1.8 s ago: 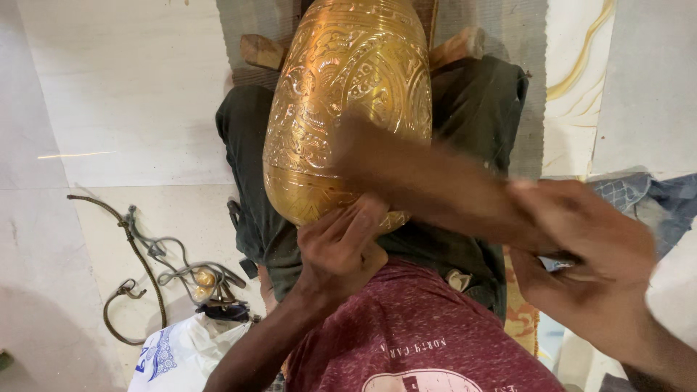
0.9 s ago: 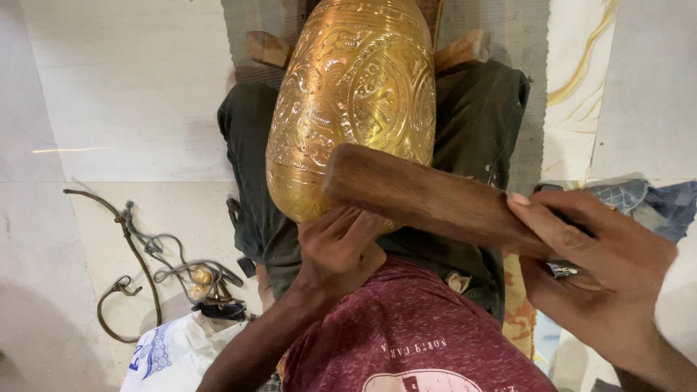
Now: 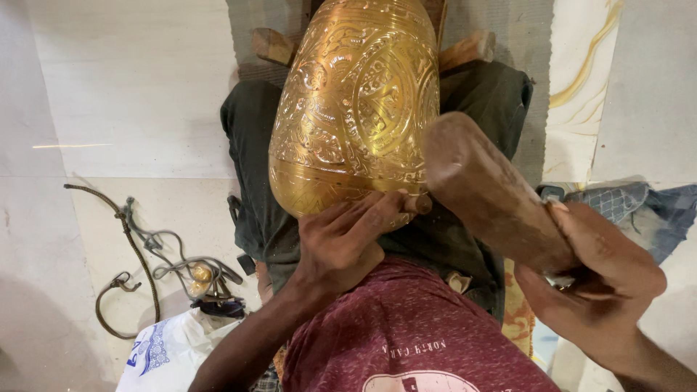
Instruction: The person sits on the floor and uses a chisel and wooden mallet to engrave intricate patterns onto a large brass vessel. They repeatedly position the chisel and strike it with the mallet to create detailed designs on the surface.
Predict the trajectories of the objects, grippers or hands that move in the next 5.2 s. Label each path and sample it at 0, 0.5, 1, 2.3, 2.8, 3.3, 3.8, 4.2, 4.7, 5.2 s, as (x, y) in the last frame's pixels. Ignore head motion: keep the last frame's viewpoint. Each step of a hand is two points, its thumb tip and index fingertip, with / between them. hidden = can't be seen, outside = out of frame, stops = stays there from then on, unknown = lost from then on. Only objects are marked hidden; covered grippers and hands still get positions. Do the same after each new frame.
wooden mallet: (495, 198) (478, 210) (495, 205) (442, 218) (431, 225) (463, 235) (498, 240) (498, 250) (520, 254) (579, 255)
metal chisel: (405, 203) (402, 204) (399, 206) hidden hidden hidden (389, 234) (388, 238) (385, 233) (379, 232)
left hand: (362, 229)/(389, 199) (364, 223)/(387, 203) (358, 231)/(383, 200) (354, 242)/(370, 222) (352, 240)/(374, 225) (344, 243)/(365, 229) (342, 248)/(369, 225) (342, 254)/(371, 231) (342, 252)/(366, 229) (336, 244)/(359, 227)
right hand: (528, 265)/(537, 206) (533, 259)/(539, 201) (521, 260)/(536, 198) (521, 276)/(523, 221) (519, 279)/(530, 222) (522, 288)/(520, 230) (538, 292)/(562, 243) (545, 305)/(566, 259) (550, 293)/(554, 250) (535, 288)/(543, 264)

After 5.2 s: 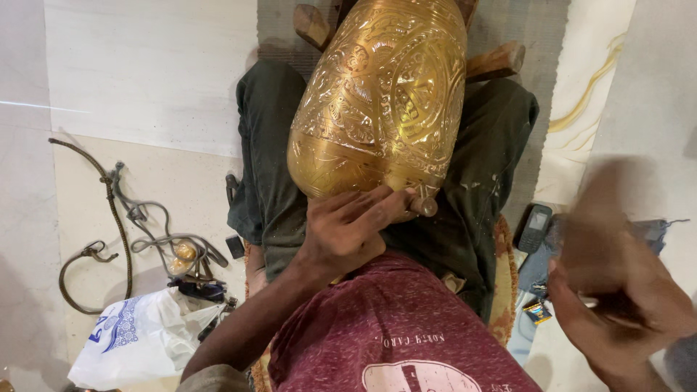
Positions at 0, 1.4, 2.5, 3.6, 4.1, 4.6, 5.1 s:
wooden mallet: (604, 234) (456, 176) (420, 168) (394, 214) (411, 216) (489, 169) (514, 218)
metal chisel: (416, 200) (388, 205) hidden hidden hidden (284, 165) (398, 202)
left hand: (369, 210)/(400, 192) (353, 221)/(367, 206) (354, 212)/(360, 215) (354, 218)/(366, 214) (364, 224)/(361, 224) (307, 185)/(279, 161) (383, 211)/(414, 189)
right hand: (556, 266)/(573, 239) (510, 271)/(521, 233) (505, 262)/(511, 222) (500, 267)/(499, 219) (483, 268)/(493, 229) (437, 243)/(450, 234) (444, 258)/(460, 253)

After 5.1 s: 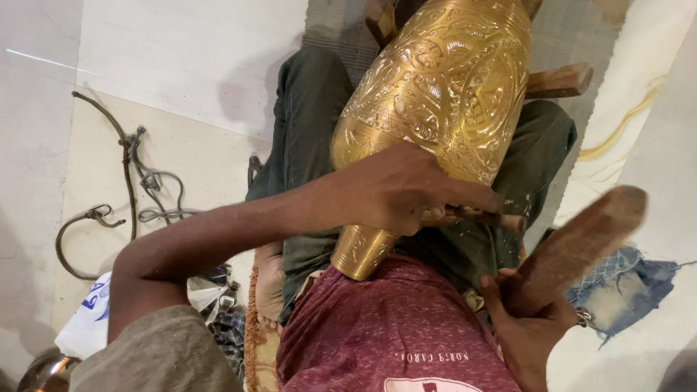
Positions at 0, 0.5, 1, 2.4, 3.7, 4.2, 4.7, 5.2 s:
wooden mallet: (572, 250) (576, 275) (578, 263) (577, 251) (625, 312) (571, 251) (620, 314) (548, 241)
metal chisel: (477, 218) (482, 231) (484, 229) (489, 229) (487, 226) (486, 221) (487, 219) (489, 211)
left hand: (457, 224)/(500, 208) (441, 206)/(491, 219) (450, 203)/(510, 220) (448, 203)/(508, 214) (447, 197)/(485, 208) (445, 189)/(497, 202) (446, 190)/(483, 203) (453, 196)/(499, 200)
right hand: (489, 280)/(506, 277) (508, 281)/(522, 291) (501, 271)/(525, 268) (500, 260)/(528, 247) (506, 266)/(538, 262) (500, 268)/(520, 254) (498, 269)/(509, 269) (503, 259)/(511, 265)

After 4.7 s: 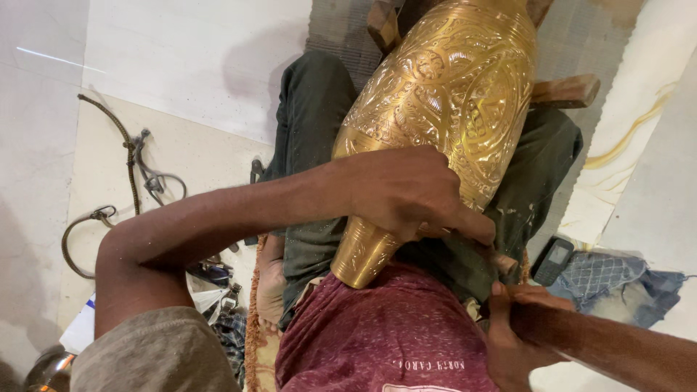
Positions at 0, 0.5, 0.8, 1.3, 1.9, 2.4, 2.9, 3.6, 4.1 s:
wooden mallet: (610, 343) (543, 266) (601, 313) (612, 341) (558, 254) (600, 294) (607, 335) (539, 258) (570, 254)
metal chisel: (481, 249) (482, 244) (482, 245) (480, 241) (480, 238) (477, 239) (475, 234) (468, 222) (464, 221)
left hand: (442, 220)/(478, 233) (448, 227)/(492, 234) (430, 224)/(466, 226) (437, 227)/(477, 227) (451, 229)/(496, 234) (430, 205)/(473, 218) (444, 224)/(486, 227) (444, 213)/(470, 226) (436, 209)/(473, 216)
right hand: (494, 292)/(505, 292) (499, 281)/(507, 288) (503, 277)/(531, 291) (498, 275)/(524, 282) (494, 280)/(511, 267) (499, 274)/(511, 281) (499, 269)/(515, 267) (495, 273)/(506, 284) (488, 271)/(511, 269)

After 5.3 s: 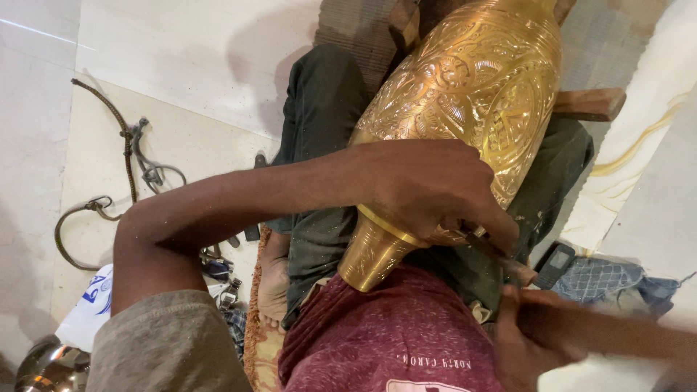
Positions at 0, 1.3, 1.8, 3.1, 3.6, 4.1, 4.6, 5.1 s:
wooden mallet: (610, 332) (544, 243) (605, 351) (601, 330) (629, 344) (597, 367) (575, 350) (526, 313)
metal chisel: (497, 257) (434, 243) (434, 249) (435, 248) (437, 246) (430, 252) (426, 253) (417, 251)
left hand: (461, 233)/(495, 248) (404, 228)/(437, 229) (387, 231)/(437, 232) (405, 232)/(439, 235) (399, 230)/(443, 235) (399, 235)/(431, 242) (385, 216)/(438, 242) (391, 223)/(421, 241)
right hand: (516, 292)/(535, 302) (501, 282)/(523, 276) (532, 292)/(547, 304) (529, 288)/(551, 285) (547, 283)/(548, 305) (512, 275)/(534, 286) (518, 287)/(534, 305) (500, 294)/(516, 295)

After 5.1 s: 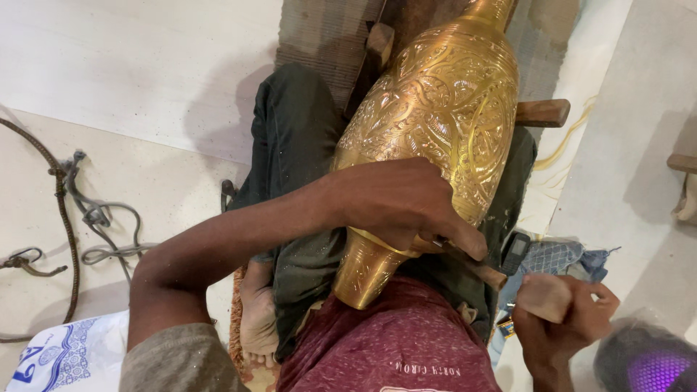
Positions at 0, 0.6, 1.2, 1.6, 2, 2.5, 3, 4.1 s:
wooden mallet: (544, 303) (595, 353) (537, 297) (533, 306) (532, 301) (586, 328) (548, 327) (581, 347)
metal chisel: (470, 264) (468, 261) (465, 259) (466, 258) (466, 255) (467, 258) (468, 253) (468, 245)
left hand: (437, 240)/(475, 254) (436, 239)/(477, 255) (440, 241)/(466, 248) (431, 233)/(467, 246) (432, 236)/(471, 242) (429, 234)/(470, 246) (429, 232)/(476, 242) (434, 226)/(477, 235)
right hand: (516, 289)/(535, 288) (527, 277)/(539, 290) (509, 283)/(524, 290) (502, 283)/(519, 289) (509, 278)/(512, 290) (509, 280)/(518, 289) (505, 281)/(512, 294) (523, 294)/(536, 300)

